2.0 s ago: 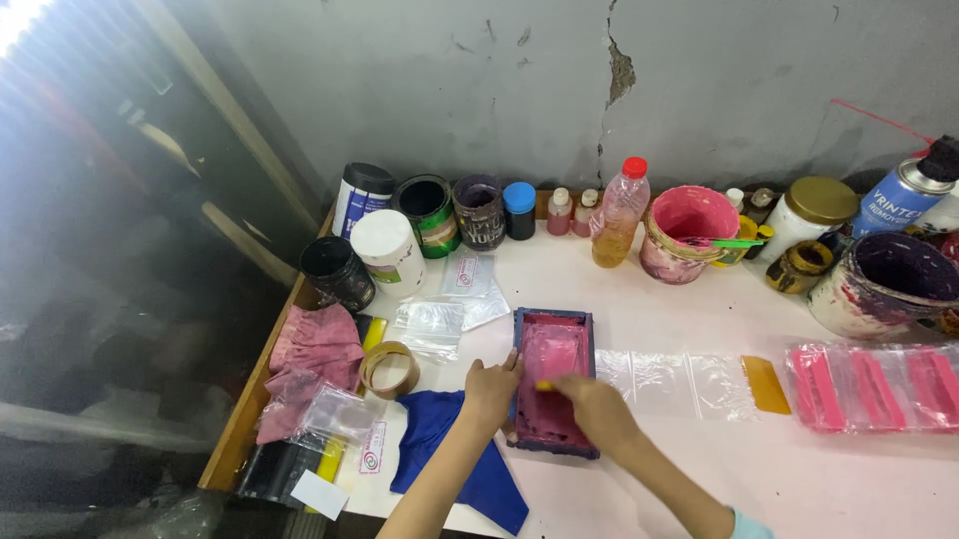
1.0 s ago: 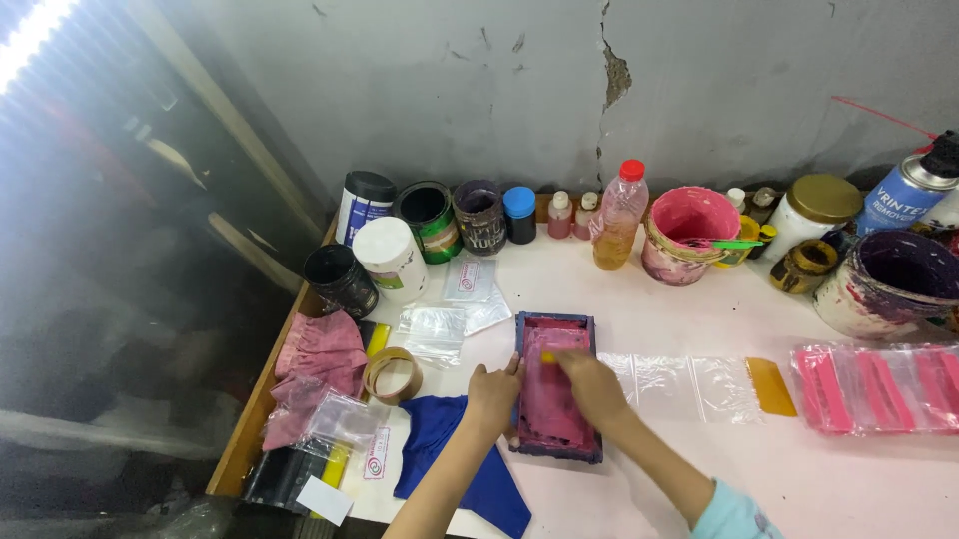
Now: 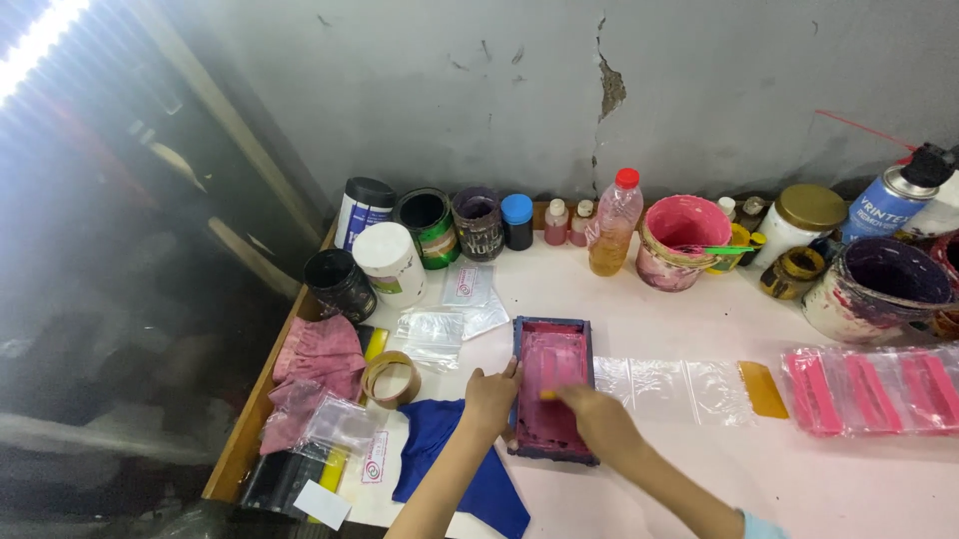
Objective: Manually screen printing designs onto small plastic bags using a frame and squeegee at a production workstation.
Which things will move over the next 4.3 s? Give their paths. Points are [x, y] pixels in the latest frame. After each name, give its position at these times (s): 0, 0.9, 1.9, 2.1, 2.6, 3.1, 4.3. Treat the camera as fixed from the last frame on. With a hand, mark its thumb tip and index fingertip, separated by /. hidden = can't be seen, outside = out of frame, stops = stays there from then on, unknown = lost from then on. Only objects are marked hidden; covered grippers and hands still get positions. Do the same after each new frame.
small yellow squeegee: [550, 394] [552, 341] [546, 415] [544, 366] [549, 354] [543, 408] [544, 369]
left hand: [500, 441]/[520, 362] [490, 414]/[523, 366] [502, 450]/[519, 361] [489, 409]/[523, 364] [493, 402]/[524, 364] [502, 444]/[519, 362] [493, 405]/[524, 361]
right hand: [582, 407]/[548, 394] [570, 345]/[548, 336] [572, 428]/[541, 413] [565, 378]/[544, 365] [572, 360]/[549, 352] [554, 420]/[546, 402] [562, 377]/[542, 368]

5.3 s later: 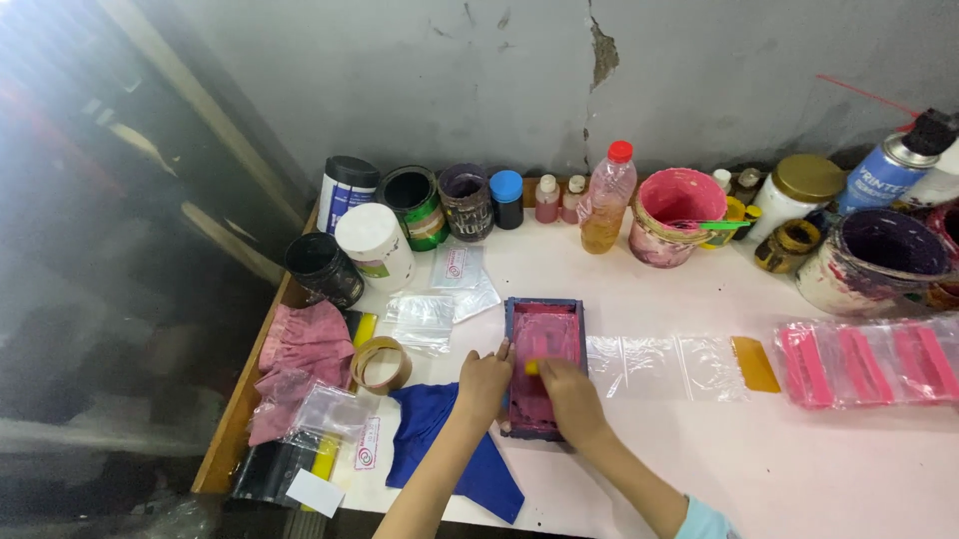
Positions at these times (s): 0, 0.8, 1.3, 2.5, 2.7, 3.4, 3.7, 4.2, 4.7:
small yellow squeegee: [535, 368] [540, 387] [537, 342] [538, 332] [536, 356] [543, 388] [539, 335] [537, 342] [541, 366]
left hand: [490, 419]/[512, 345] [492, 379]/[517, 345] stops
right hand: [545, 383]/[538, 372] [554, 405]/[538, 393] [559, 349]/[538, 340] [556, 337]/[537, 328] [552, 365]/[538, 354] [560, 401]/[541, 391] [560, 340]/[540, 335] [563, 356]/[539, 341] [568, 380]/[546, 366]

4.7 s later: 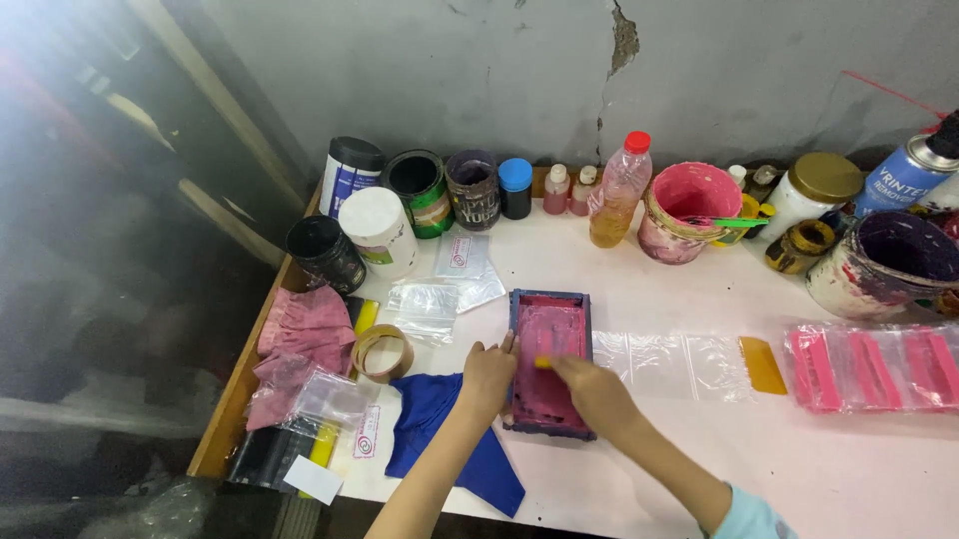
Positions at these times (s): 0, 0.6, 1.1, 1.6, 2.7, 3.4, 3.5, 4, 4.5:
small yellow squeegee: [545, 362] [540, 344] [544, 357] [556, 384] [537, 332] [536, 348] [535, 357] [534, 396] [544, 345]
left hand: [494, 369]/[524, 336] [492, 372]/[523, 336] [489, 377]/[521, 338] [487, 379]/[523, 337] [485, 386]/[522, 337] [487, 392]/[520, 337] [488, 396]/[517, 338] [495, 408]/[514, 333] [486, 380]/[520, 337]
right hand: [572, 377]/[550, 362] [557, 356]/[543, 347] [561, 368]/[551, 359] [567, 406]/[556, 394] [548, 334]/[535, 330] [541, 355]/[532, 342] [542, 365]/[534, 351] [551, 411]/[539, 391] [570, 360]/[547, 344]

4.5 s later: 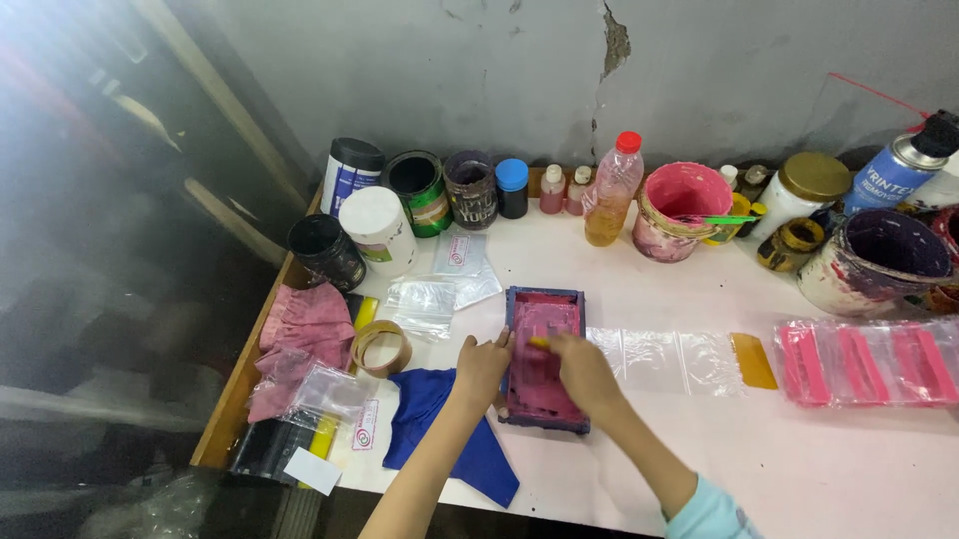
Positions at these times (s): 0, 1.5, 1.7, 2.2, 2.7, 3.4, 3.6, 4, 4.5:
small yellow squeegee: [541, 341] [535, 323] [535, 336] [534, 371] [540, 359] [536, 319] [538, 321] [535, 362] [531, 393]
left hand: [484, 376]/[517, 334] [485, 368]/[518, 333] [484, 370]/[519, 332] [483, 376]/[519, 335] [481, 376]/[519, 335] [488, 372]/[519, 334] [484, 373]/[520, 333] [485, 370]/[520, 334] [492, 409]/[513, 332]
right hand: [566, 356]/[544, 341] [547, 332]/[537, 320] [546, 344]/[534, 333] [542, 380]/[535, 366] [562, 375]/[543, 358] [557, 329]/[542, 318] [551, 330]/[539, 318] [543, 372]/[536, 359] [550, 408]/[537, 390]

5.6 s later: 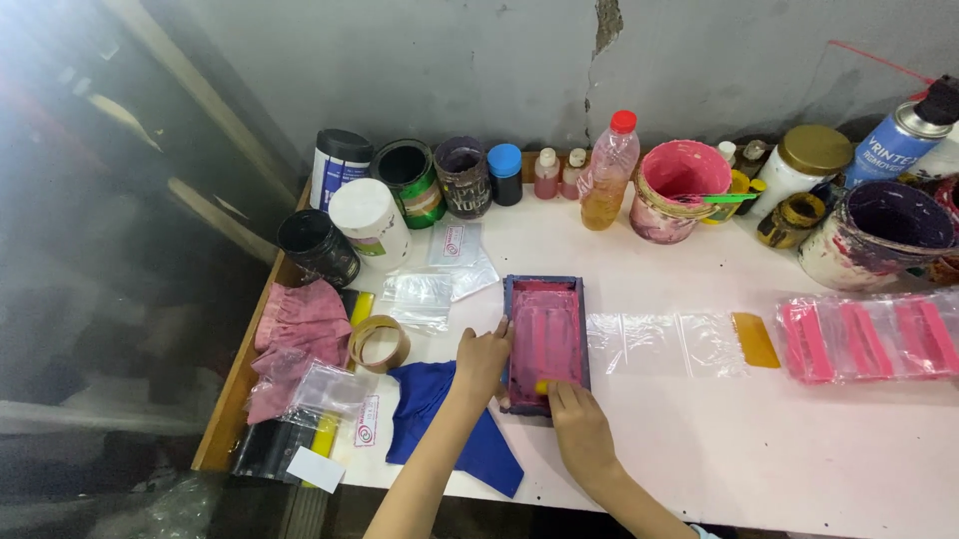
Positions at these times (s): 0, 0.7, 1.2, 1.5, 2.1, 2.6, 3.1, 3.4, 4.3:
small yellow squeegee: [547, 388] [538, 346] [538, 312] [532, 357] [535, 338] [538, 305] [535, 365] [533, 365] [536, 315]
left hand: [485, 385]/[515, 325] [480, 369]/[517, 323] [480, 370]/[515, 324] [489, 356]/[514, 325] [492, 347]/[514, 322] [489, 356]/[516, 323] [496, 402]/[511, 323] [491, 379]/[513, 322] [488, 354]/[516, 323]
right hand: [562, 402]/[552, 387] [558, 361]/[540, 346] [550, 321]/[542, 310] [542, 369]/[534, 353] [551, 355]/[539, 346] [557, 312]/[539, 300] [549, 383]/[537, 363] [558, 378]/[537, 364] [551, 322]/[539, 310]

